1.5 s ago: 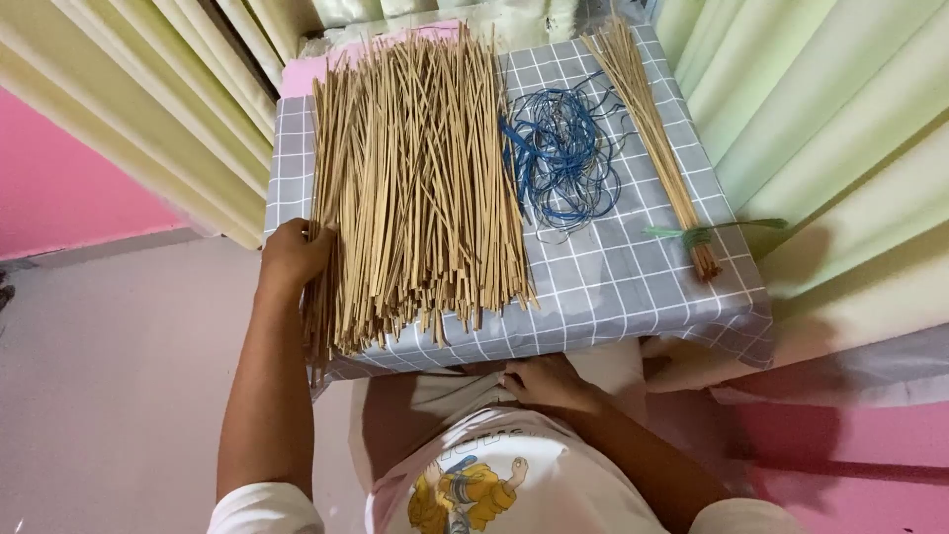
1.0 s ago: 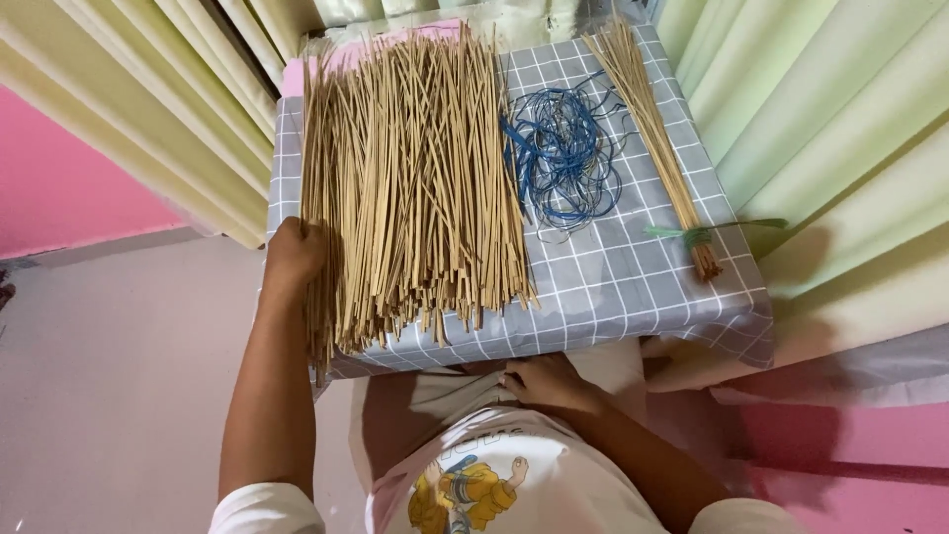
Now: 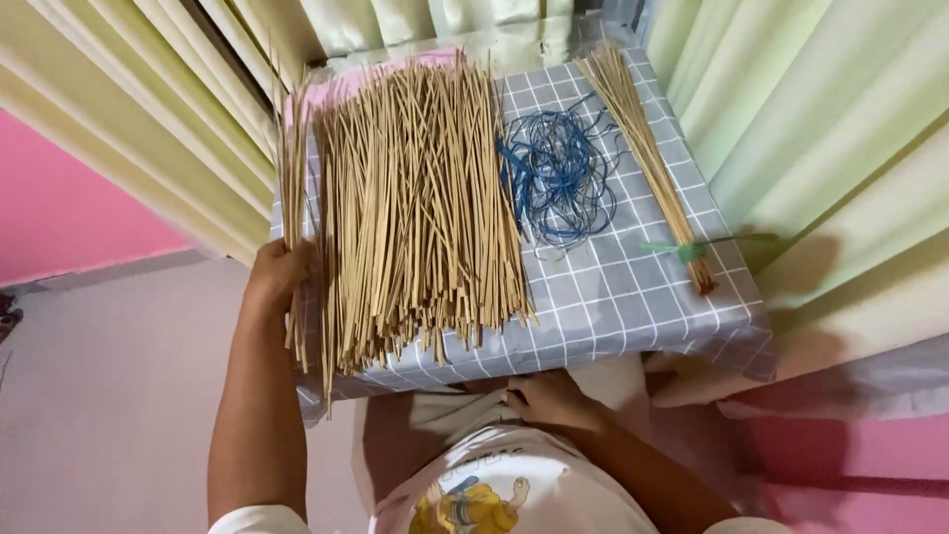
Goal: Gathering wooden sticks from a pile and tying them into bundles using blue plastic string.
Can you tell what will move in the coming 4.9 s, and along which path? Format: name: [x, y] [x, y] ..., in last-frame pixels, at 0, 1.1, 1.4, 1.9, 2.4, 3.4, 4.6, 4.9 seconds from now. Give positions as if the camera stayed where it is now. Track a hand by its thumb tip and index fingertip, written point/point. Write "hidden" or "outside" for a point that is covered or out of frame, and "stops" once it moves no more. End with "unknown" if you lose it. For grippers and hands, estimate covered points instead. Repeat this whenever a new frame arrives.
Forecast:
bunch of thin wooden sticks: [292, 208] [163, 165] [269, 174] [325, 183] [305, 193] [155, 212] [457, 183] [446, 186]
left hand: [307, 243]/[310, 259] [243, 247]/[252, 256] [308, 271]/[296, 285] [325, 269]/[314, 282] [299, 252]/[305, 255] [269, 267]/[282, 292] [466, 228]/[470, 257] [464, 241]/[471, 254]
right hand: [508, 398]/[514, 394] [509, 395]/[516, 398] [509, 395]/[518, 399] [508, 394]/[514, 401] [508, 395]/[512, 399] [505, 398]/[514, 402] [473, 231]/[473, 232] [476, 231]/[471, 239]

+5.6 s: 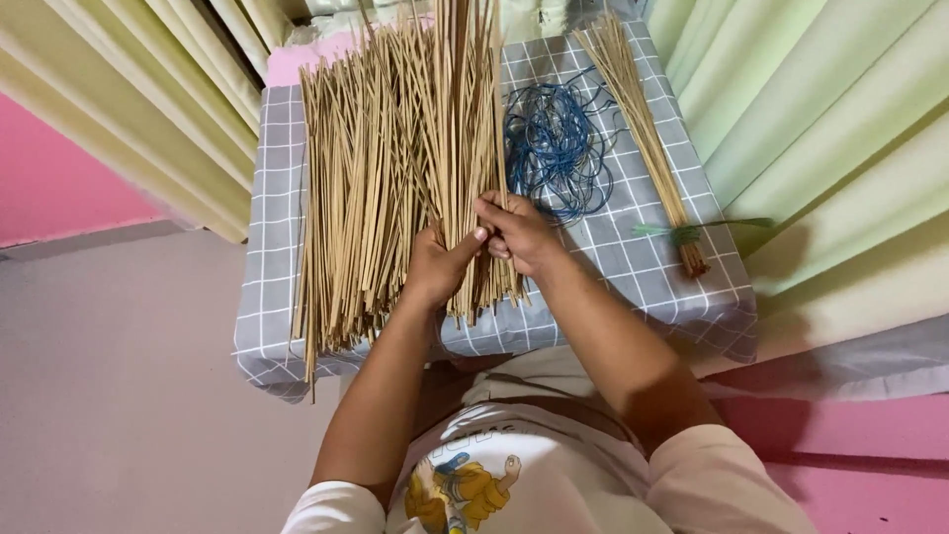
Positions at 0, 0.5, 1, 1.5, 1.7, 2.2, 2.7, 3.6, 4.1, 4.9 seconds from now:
bunch of thin wooden sticks: [461, 156] [441, 147] [447, 150] [450, 150] [445, 152] [460, 153] [463, 149] [463, 158] [456, 163] [455, 163]
bunch of thin wooden sticks: hidden [530, 149] [521, 151] [508, 152] [515, 145] [517, 154] [511, 158] [520, 161] [514, 166] [529, 152]
left hand: [481, 234]/[471, 252] [466, 217]/[459, 247] [468, 221]/[433, 222] [472, 225]/[463, 256] [468, 222]/[459, 253] [478, 229]/[472, 263] [473, 224]/[475, 256] [475, 239]/[453, 253] [477, 235]/[464, 253] [474, 233]/[437, 233]
right hand: [477, 199]/[483, 208] [515, 178]/[507, 185] [505, 175]/[499, 197] [488, 192]/[490, 198] [501, 183]/[498, 191] [495, 188]/[489, 198] [492, 186]/[497, 217] [493, 189]/[495, 192] [499, 184]/[500, 199] [518, 174]/[514, 198]

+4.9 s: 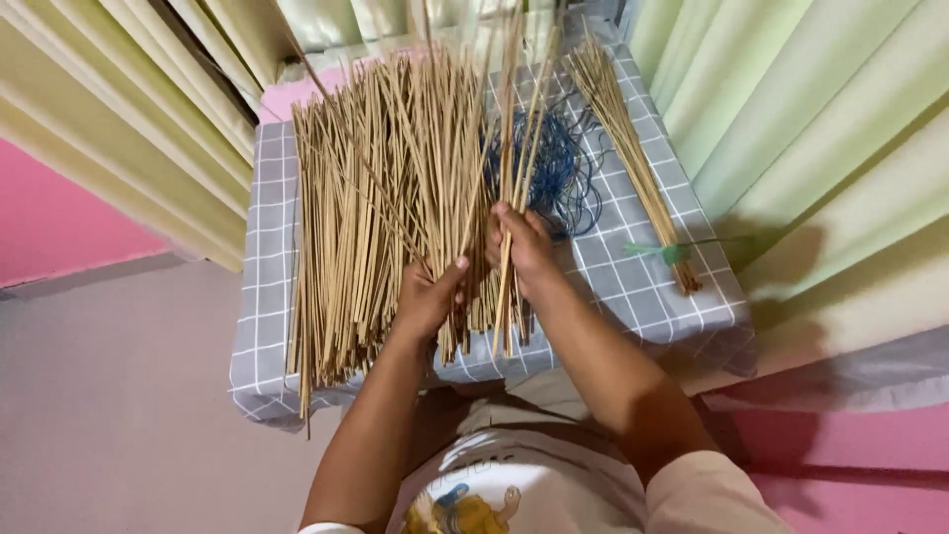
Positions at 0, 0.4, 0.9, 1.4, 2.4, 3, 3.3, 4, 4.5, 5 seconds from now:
bunch of thin wooden sticks: [440, 193] [425, 195] [412, 200] [402, 206] [449, 199] [446, 193] [444, 194] [447, 195] [425, 196] [376, 163]
bunch of thin wooden sticks: [513, 178] [546, 180] [543, 184] [564, 183] [505, 206] [501, 200] [502, 200] [501, 202] [529, 197] [499, 209]
left hand: [462, 261]/[427, 262] [453, 254]/[420, 259] [435, 250]/[440, 282] [428, 262]/[432, 286] [463, 254]/[470, 275] [465, 253]/[467, 274] [467, 256]/[467, 279] [465, 257]/[469, 266] [441, 244]/[453, 258] [394, 187]/[425, 195]
right hand: [504, 200]/[501, 223] [533, 191]/[524, 197] [537, 193]/[526, 198] [560, 187]/[549, 197] [477, 226]/[488, 245] [476, 223]/[483, 240] [480, 220]/[488, 244] [478, 219]/[483, 242] [522, 199]/[515, 203] [492, 222]/[491, 235]

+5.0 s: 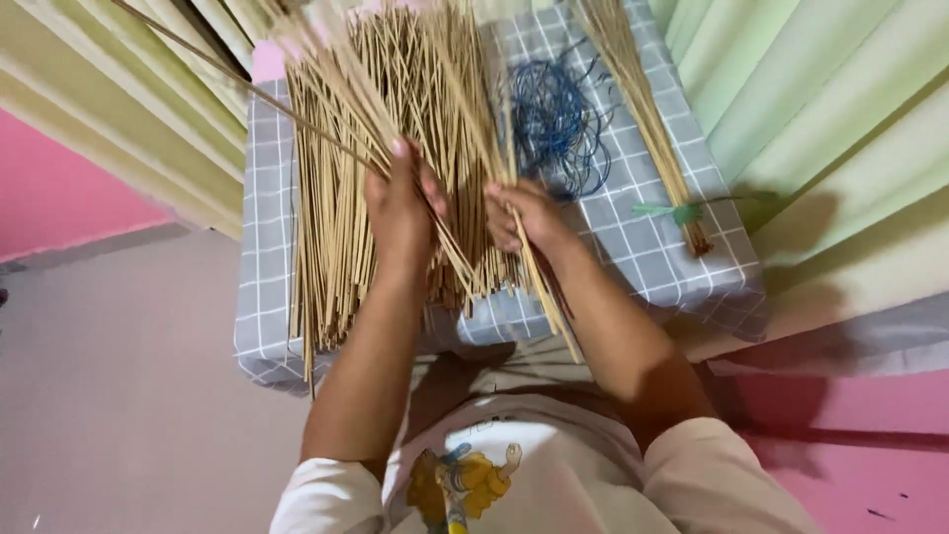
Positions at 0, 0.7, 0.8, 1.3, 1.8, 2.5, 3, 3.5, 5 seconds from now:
bunch of thin wooden sticks: [371, 119] [232, 54] [187, 80] [34, 299] [155, 320] [220, 249] [349, 196] [427, 125] [432, 144]
bunch of thin wooden sticks: [503, 171] [477, 182] [483, 181] [489, 171] [674, 94] [596, 129] [568, 118] [499, 122] [517, 142]
left hand: [391, 145]/[424, 154] [252, 46]/[284, 45] [183, 67]/[221, 59] outside/[42, 270] [220, 343]/[251, 336] [305, 321]/[334, 323] [384, 235]/[402, 239] [455, 170]/[444, 197] [458, 193]/[427, 199]
right hand: [495, 184]/[494, 198] [483, 225]/[483, 237] [483, 215]/[474, 223] [500, 202]/[476, 220] [665, 95]/[646, 138] [572, 188]/[580, 236] [548, 193]/[550, 232] [469, 168]/[459, 168] [479, 165]/[470, 169]

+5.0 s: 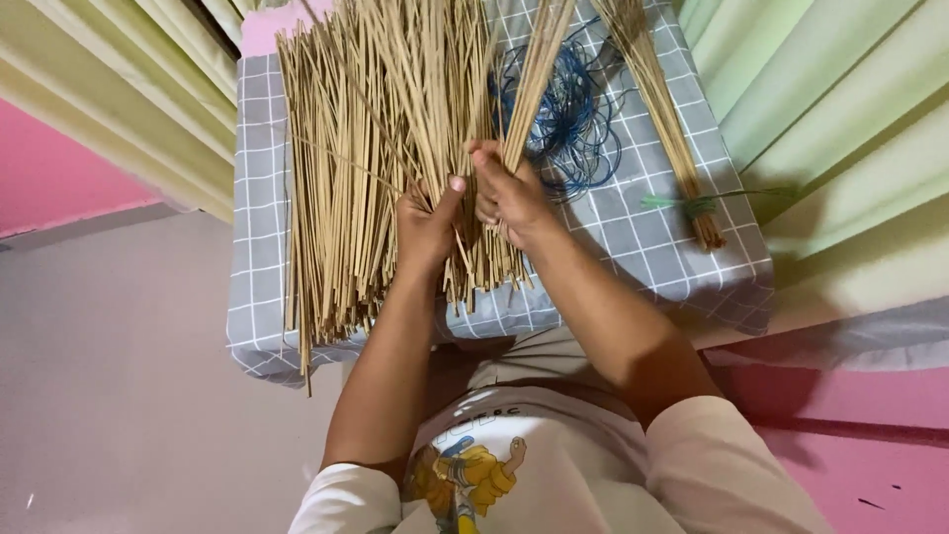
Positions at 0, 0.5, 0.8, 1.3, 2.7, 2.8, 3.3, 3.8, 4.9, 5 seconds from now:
bunch of thin wooden sticks: [433, 126] [428, 117] [439, 118] [436, 113] [453, 125] [457, 122] [464, 135] [462, 126] [450, 123] [452, 120]
bunch of thin wooden sticks: [522, 126] [533, 111] [510, 112] [535, 104] [542, 115] [531, 112] [538, 117] [538, 107] stops
left hand: [459, 179]/[427, 184] [445, 174]/[444, 164] [454, 177]/[450, 186] [443, 165]/[454, 178] [474, 184]/[466, 202] [464, 182]/[468, 193] [470, 185]/[469, 180] [478, 193]/[469, 183] [456, 186]/[466, 196] [458, 184]/[468, 196]
right hand: [482, 149]/[473, 154] [503, 138]/[489, 161] [471, 168]/[472, 174] [498, 124]/[499, 181] [494, 141]/[495, 176] [481, 154]/[477, 162] [483, 161]/[493, 178] [483, 151]/[499, 186] [499, 141]/[502, 189] [498, 145]/[491, 174]

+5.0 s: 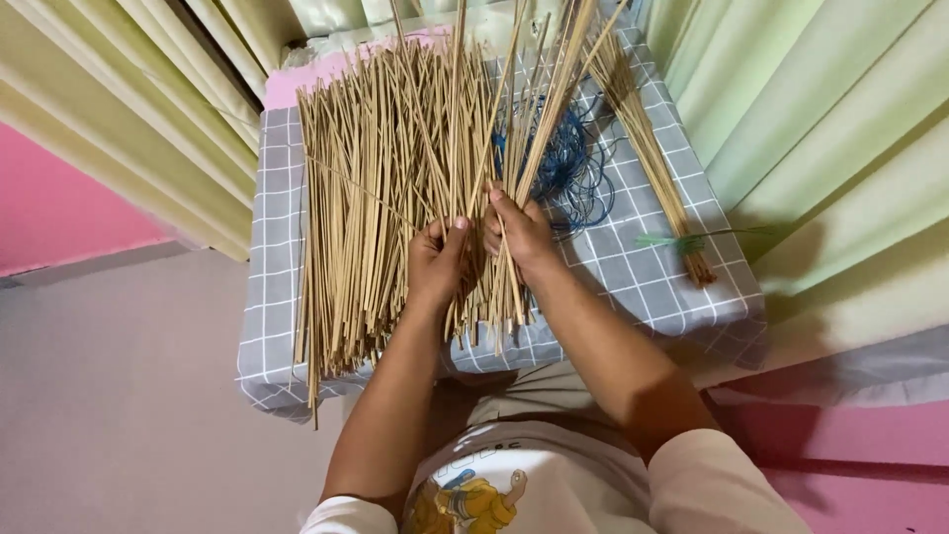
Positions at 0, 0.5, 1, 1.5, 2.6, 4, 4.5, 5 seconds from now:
bunch of thin wooden sticks: [537, 156] [545, 157] [516, 164] [534, 157] [526, 171] [565, 127] [675, 113] [715, 164]
left hand: [459, 221]/[467, 232] [456, 215]/[473, 225] [476, 222]/[475, 238] [444, 215]/[455, 221] [428, 213]/[454, 219] [497, 277]/[478, 245] [475, 334]/[458, 306] [337, 343]/[332, 340]
right hand: [496, 186]/[489, 212] [506, 181]/[502, 198] [471, 204]/[475, 215] [490, 181]/[494, 223] [487, 194]/[488, 211] [529, 157]/[505, 174] [627, 123]/[626, 145] [633, 201]/[619, 233]

